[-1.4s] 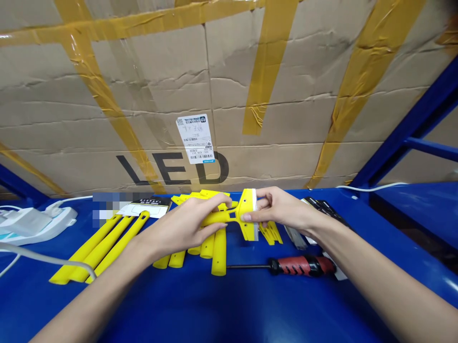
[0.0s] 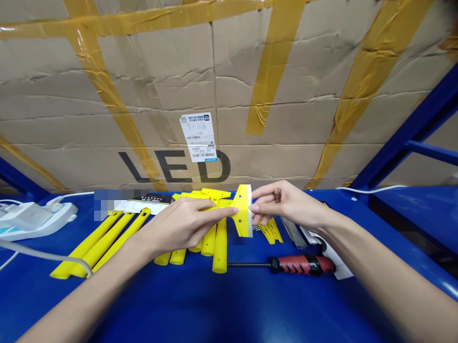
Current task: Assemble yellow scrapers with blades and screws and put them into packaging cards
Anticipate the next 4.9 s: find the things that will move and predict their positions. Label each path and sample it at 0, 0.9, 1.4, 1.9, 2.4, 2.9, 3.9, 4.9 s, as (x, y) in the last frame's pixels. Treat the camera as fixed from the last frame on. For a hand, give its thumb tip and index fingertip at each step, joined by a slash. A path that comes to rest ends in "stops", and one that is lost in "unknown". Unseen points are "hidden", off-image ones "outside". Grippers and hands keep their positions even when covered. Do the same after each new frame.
yellow scraper handle: (211, 215) (213, 215) (214, 213) (212, 209) (212, 210) (212, 209) (211, 229) (217, 224)
metal scraper blade: (250, 212) (252, 215) (250, 213) (250, 209) (252, 205) (253, 218) (258, 203) (245, 224)
yellow blade clamp plate: (242, 211) (243, 214) (242, 212) (238, 209) (240, 210) (237, 206) (235, 202) (224, 209)
left hand: (210, 219)/(234, 212) (212, 221)/(237, 214) (209, 219)/(233, 212) (207, 217)/(232, 210) (210, 217)/(233, 208) (210, 216)/(230, 210) (223, 227)/(216, 235) (218, 205)/(213, 214)
right hand: (245, 211)/(237, 201) (242, 212)/(248, 214) (244, 210)/(249, 214) (247, 209)/(255, 213) (250, 198)/(245, 183) (241, 205)/(250, 210) (255, 197)/(254, 176) (237, 217)/(235, 195)

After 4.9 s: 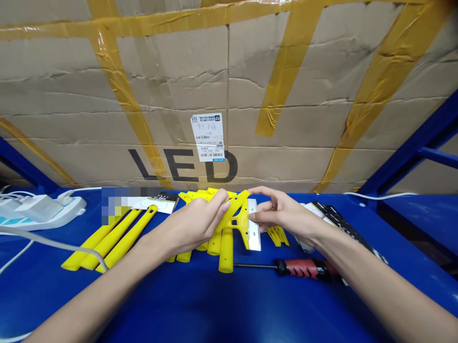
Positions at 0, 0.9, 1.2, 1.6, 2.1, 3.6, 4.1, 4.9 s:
yellow scraper handle: (226, 223) (228, 223) (226, 220) (224, 222) (226, 225) (219, 210) (219, 212) (220, 217)
metal scraper blade: (253, 225) (255, 226) (252, 223) (252, 227) (256, 237) (246, 213) (242, 217) (244, 222)
yellow blade clamp plate: (233, 209) (236, 216) (266, 190) (258, 227) (257, 224) (238, 212) (234, 216) (237, 221)
left hand: (228, 205)/(222, 213) (232, 209)/(224, 218) (233, 214)/(223, 220) (235, 229)/(228, 220) (231, 228)/(246, 220) (217, 218)/(234, 214) (216, 221)/(230, 216) (220, 225)/(233, 220)
right hand: (246, 217)/(243, 195) (248, 195)/(247, 196) (275, 171)/(275, 173) (249, 207)/(257, 206) (247, 196)/(262, 195) (252, 211)/(257, 210) (265, 229)/(263, 233) (263, 226)/(261, 231)

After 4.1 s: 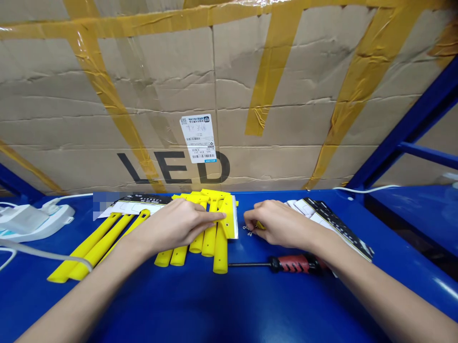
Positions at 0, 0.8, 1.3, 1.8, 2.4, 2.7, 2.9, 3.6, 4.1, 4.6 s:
yellow scraper handle: (212, 213) (213, 218) (214, 220) (218, 222) (216, 220) (213, 216) (214, 218) (215, 217) (211, 212) (218, 215)
metal scraper blade: (235, 217) (237, 222) (238, 224) (244, 236) (243, 228) (239, 220) (240, 222) (240, 221) (236, 207) (249, 216)
yellow blade clamp plate: (228, 216) (230, 221) (231, 223) (236, 231) (235, 226) (231, 221) (233, 223) (233, 222) (230, 214) (241, 216)
left hand: (209, 222)/(224, 217) (213, 226)/(226, 221) (214, 227)/(226, 224) (216, 230)/(233, 229) (219, 228)/(230, 226) (214, 225)/(226, 220) (216, 227)/(228, 222) (216, 227)/(227, 222) (214, 221)/(228, 215) (205, 224)/(237, 221)
right hand: (258, 227)/(256, 232) (256, 224)/(254, 230) (257, 226)/(255, 231) (245, 211)/(246, 223) (247, 214)/(243, 220) (262, 222)/(262, 225) (259, 226)/(261, 230) (250, 221)/(253, 222) (242, 228)/(242, 235) (238, 222)/(250, 222)

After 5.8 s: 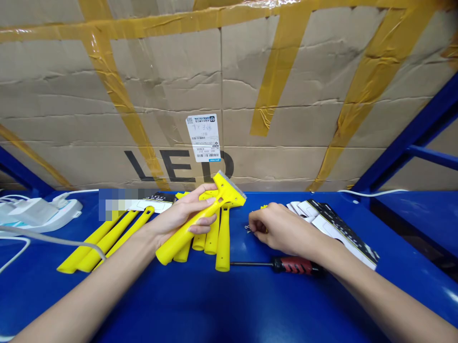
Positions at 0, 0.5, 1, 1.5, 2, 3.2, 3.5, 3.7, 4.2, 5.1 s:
yellow scraper handle: (197, 223) (198, 231) (198, 233) (198, 233) (198, 234) (196, 226) (195, 225) (195, 225) (199, 230) (203, 248)
metal scraper blade: (233, 185) (238, 190) (242, 194) (242, 193) (243, 194) (234, 187) (230, 187) (230, 188) (237, 195) (248, 199)
small silver screw: hidden (244, 209) (246, 213) hidden hidden (238, 202) (234, 201) (233, 201) (240, 210) hidden
left hand: (217, 202)/(218, 190) (222, 208)/(225, 200) (225, 210)/(227, 203) (226, 209)/(227, 203) (224, 210)/(227, 204) (219, 203)/(219, 193) (216, 202)/(216, 190) (217, 202)/(216, 191) (222, 208)/(221, 200) (235, 223)/(235, 212)
right hand: (261, 230)/(257, 236) (249, 209)/(256, 214) (245, 214)/(245, 191) (243, 215)/(244, 201) (247, 216)/(243, 205) (255, 201)/(261, 208) (257, 230)/(253, 234) (252, 231)/(250, 237) (248, 221)/(244, 226) (240, 215)/(244, 212)

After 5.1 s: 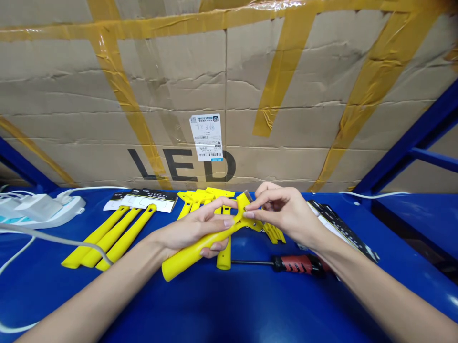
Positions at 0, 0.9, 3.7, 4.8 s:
yellow scraper handle: (205, 245) (207, 249) (217, 248) (215, 253)
metal scraper blade: (250, 198) (258, 203) (254, 196) (249, 202)
red and black screwdriver: (295, 264) (295, 264) (295, 264) (332, 229)
small silver screw: (244, 209) hidden (244, 197) (240, 204)
left hand: (236, 221)/(237, 211) (240, 226)/(241, 216) (242, 215)/(238, 200) (239, 219)/(235, 207)
right hand: (242, 214)/(245, 211) (247, 220)/(262, 210) (318, 278)/(310, 274) (333, 235)/(321, 222)

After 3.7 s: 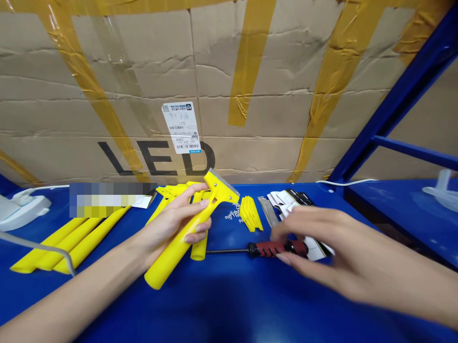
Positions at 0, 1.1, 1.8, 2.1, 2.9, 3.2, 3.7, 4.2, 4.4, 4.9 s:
yellow scraper handle: (186, 236) (184, 242) (191, 252) (195, 255) (187, 259) (191, 259) stops
metal scraper blade: (225, 183) (222, 189) (215, 190) (216, 192) (208, 190) (212, 189) (213, 191) (209, 192) (210, 193) (212, 193)
red and black screwdriver: (270, 250) (299, 211) (287, 212) (285, 207) (276, 198) (281, 200) (283, 205) (277, 208) stops
small silver screw: (230, 198) (227, 204) (222, 203) (222, 206) (215, 202) (218, 202) (220, 204) stops
small silver screw: (215, 185) (212, 192) (211, 195) (211, 197) (204, 195) (207, 195) (209, 197) stops
left hand: (212, 201)/(211, 189) (210, 206)/(209, 196) (216, 208)/(206, 199) (220, 211)/(207, 202) (218, 218)/(198, 202) (222, 220)/(201, 203) (221, 221)/(200, 204) (218, 219)/(198, 203) (220, 220)/(200, 203) (221, 221)/(201, 205)
right hand: (283, 258)/(277, 256) (297, 215)/(290, 205) (297, 214)/(295, 206) (306, 197)/(294, 195) (293, 191)/(288, 184) (300, 197)/(295, 183) (301, 192)/(297, 193) (294, 203)/(289, 190) (297, 198)/(295, 190) (297, 198)/(291, 191)

